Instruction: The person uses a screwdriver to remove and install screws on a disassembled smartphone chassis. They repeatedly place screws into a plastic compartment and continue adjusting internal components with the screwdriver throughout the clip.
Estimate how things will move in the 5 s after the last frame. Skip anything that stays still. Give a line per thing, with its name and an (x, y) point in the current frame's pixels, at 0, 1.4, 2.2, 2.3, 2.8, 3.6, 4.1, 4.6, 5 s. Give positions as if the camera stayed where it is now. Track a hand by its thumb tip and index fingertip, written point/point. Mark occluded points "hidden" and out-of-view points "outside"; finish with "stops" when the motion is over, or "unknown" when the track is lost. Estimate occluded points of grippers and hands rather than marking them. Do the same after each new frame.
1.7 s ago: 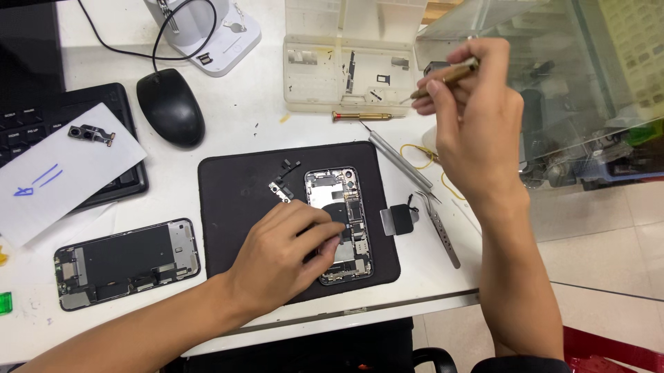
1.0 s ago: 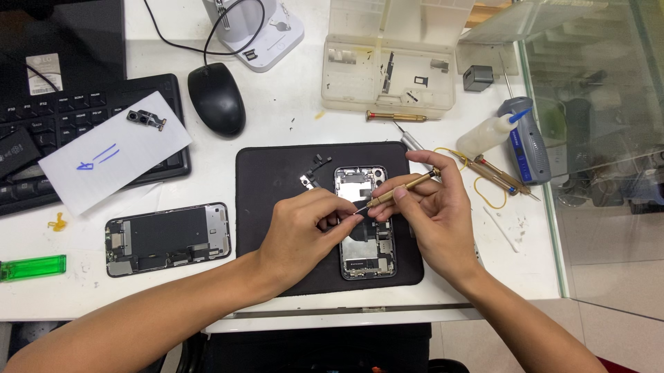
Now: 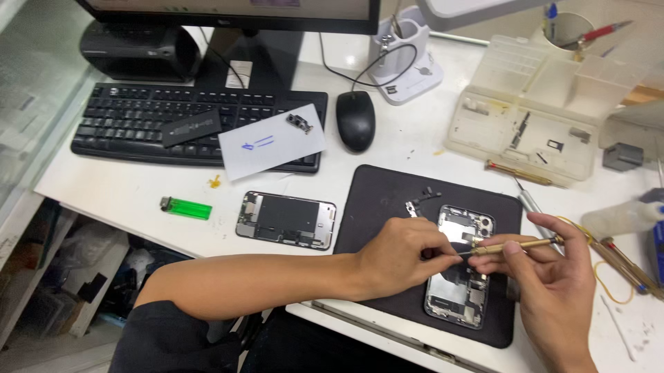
gold precision screwdriver: (508, 247) (604, 292) (610, 308) stops
bronze screwdriver with blue ring: (619, 265) (619, 265) (651, 279) outside (574, 279) (531, 272) (524, 271) (521, 272) (570, 291)
left hand: (457, 261)/(452, 255) (471, 265)/(469, 260) (470, 265)/(469, 260) (470, 265)/(469, 260) (473, 267)/(470, 261) (472, 268)/(470, 264) (469, 272)/(467, 266) stops
right hand: (512, 244)/(529, 216) (581, 301)/(593, 283) outside outside (607, 268)/(615, 248) (511, 270)/(571, 233) (503, 269)/(557, 232) (498, 269)/(554, 231) (542, 282)/(614, 256)

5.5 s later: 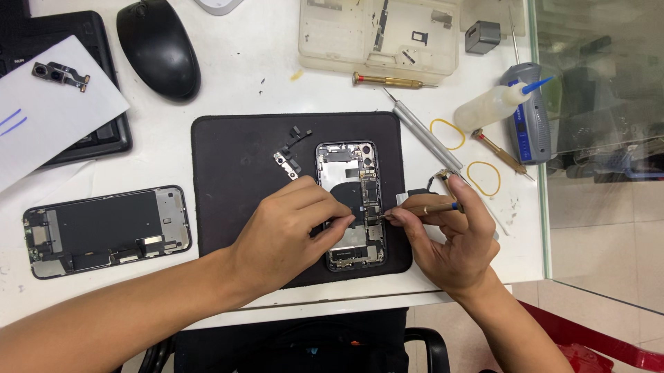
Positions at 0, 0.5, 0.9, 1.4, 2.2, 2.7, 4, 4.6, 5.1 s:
bronze screwdriver with blue ring: (425, 209) (422, 210) (416, 213) (400, 218) (391, 219) hidden (398, 222) stops
left hand: (351, 223)/(348, 217) (355, 239)/(352, 230) (351, 246)/(356, 235) (356, 244)/(359, 234) (354, 244)/(362, 230) (355, 242)/(358, 232) (356, 241)/(362, 231) (356, 243)/(361, 232) (360, 253)/(366, 240)
right hand: (402, 207)/(453, 178) (400, 207)/(447, 179) (394, 213)/(433, 183) (395, 224)/(403, 199) (394, 228)/(404, 211) (402, 227)/(406, 204) (386, 224)/(409, 200) (388, 223)/(403, 201) (386, 218)/(407, 195)

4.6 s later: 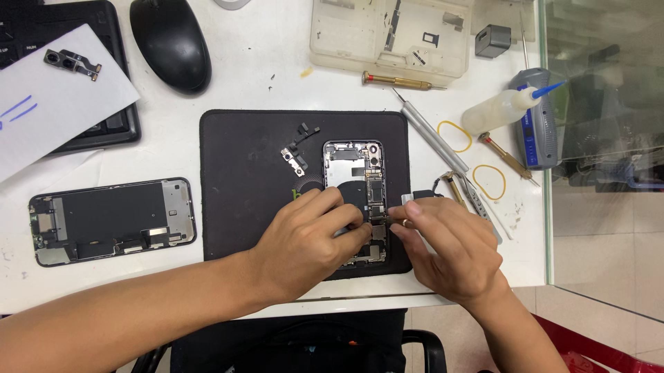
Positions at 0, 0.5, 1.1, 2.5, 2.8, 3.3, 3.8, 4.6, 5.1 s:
gold precision screwdriver: (456, 194) (456, 194) (456, 194) (456, 194) (456, 194) (456, 194) (456, 194) (473, 188) (543, 223)
bronze screwdriver with blue ring: (403, 222) (406, 218) (405, 215) (396, 217) (405, 217) (406, 220) (478, 200) stops
metal tweezers: (480, 207) (480, 207) (480, 207) (480, 207) (480, 207) (480, 207) (480, 190) (479, 171) (502, 190)
left hand: (360, 240)/(365, 230) (365, 250)/(370, 238) (362, 246)/(366, 232) (357, 242)/(366, 227) (356, 241)/(364, 227) (364, 244)/(367, 231) (366, 230)/(356, 224) stops
right hand: (395, 222)/(413, 200) (393, 217)/(418, 195) (397, 217)/(415, 194) (392, 219)/(406, 196) (397, 219)/(411, 197) (398, 223)/(420, 202) (460, 203)/(478, 164) (461, 195)/(466, 180) (554, 219)/(550, 206)

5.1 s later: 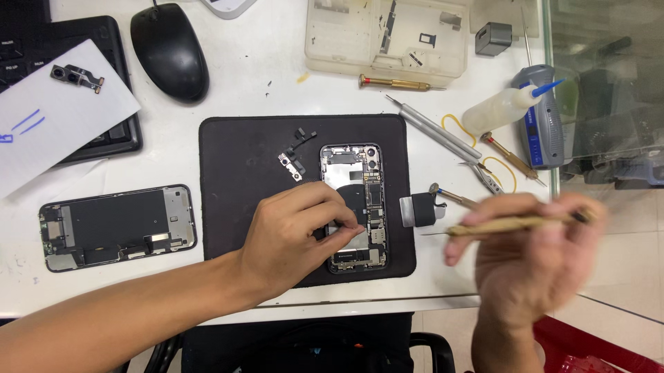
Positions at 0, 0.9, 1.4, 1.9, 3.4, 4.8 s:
gold precision screwdriver: (505, 225) (415, 224) (413, 222) (407, 224) (408, 230) (367, 227)
right hand: (550, 217)/(546, 203) (390, 229)/(446, 186) (391, 228)/(442, 182) (385, 231)/(433, 185) (389, 235)/(429, 206) (375, 246)/(382, 227)

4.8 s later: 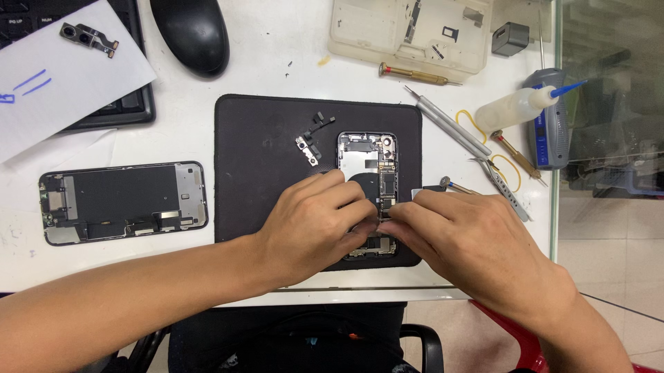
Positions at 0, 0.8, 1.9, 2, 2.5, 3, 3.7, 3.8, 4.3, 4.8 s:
gold precision screwdriver: (386, 216) (383, 218) (490, 214) (481, 215) (472, 210) (473, 213) (424, 173) (418, 159) (411, 147) (435, 167)
left hand: (371, 231)/(365, 222) (368, 232)/(365, 223) (371, 242)/(381, 212) (372, 241)/(381, 212) (369, 242)/(386, 213) (385, 264)/(395, 220) (378, 260)/(330, 201) (342, 247)/(304, 194) (261, 239)/(231, 192) (401, 257)/(337, 184)
right hand: (388, 236)/(395, 218) (391, 240)/(392, 212) (495, 202)/(550, 163) (488, 202)/(536, 165) (482, 203)/(530, 166) (491, 210)/(544, 176) (437, 201)/(447, 165) (425, 184)/(435, 152) (421, 162)/(433, 137) (453, 28)/(454, 19)

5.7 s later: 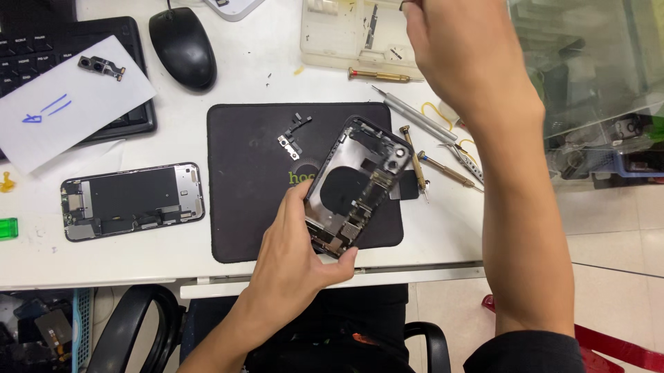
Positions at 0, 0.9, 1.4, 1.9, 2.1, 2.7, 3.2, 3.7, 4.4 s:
opened smartphone chassis: (355, 186) (339, 193) (332, 195) (344, 193) (342, 201) (351, 256) (368, 249) (366, 235) (345, 220)
small black SIM tray: (403, 6) (379, 233) (380, 238) hidden hidden hidden hidden hidden hidden
left hand: (355, 253)/(313, 181) (376, 255)/(329, 193) (376, 251)/(314, 193) (377, 250)/(315, 193) (380, 260)/(315, 196) (333, 231)/(327, 189) (323, 219)/(312, 177) (307, 239)/(296, 197) (316, 250)/(310, 185)
right hand: (417, 16)/(427, 12) (385, 239)/(389, 222) (387, 247)/(394, 231) (379, 249)/(379, 234) (382, 251)/(385, 233) (392, 278)/(395, 251) (408, 267)/(412, 240) (406, 241)/(400, 223) (378, 198)/(368, 181)

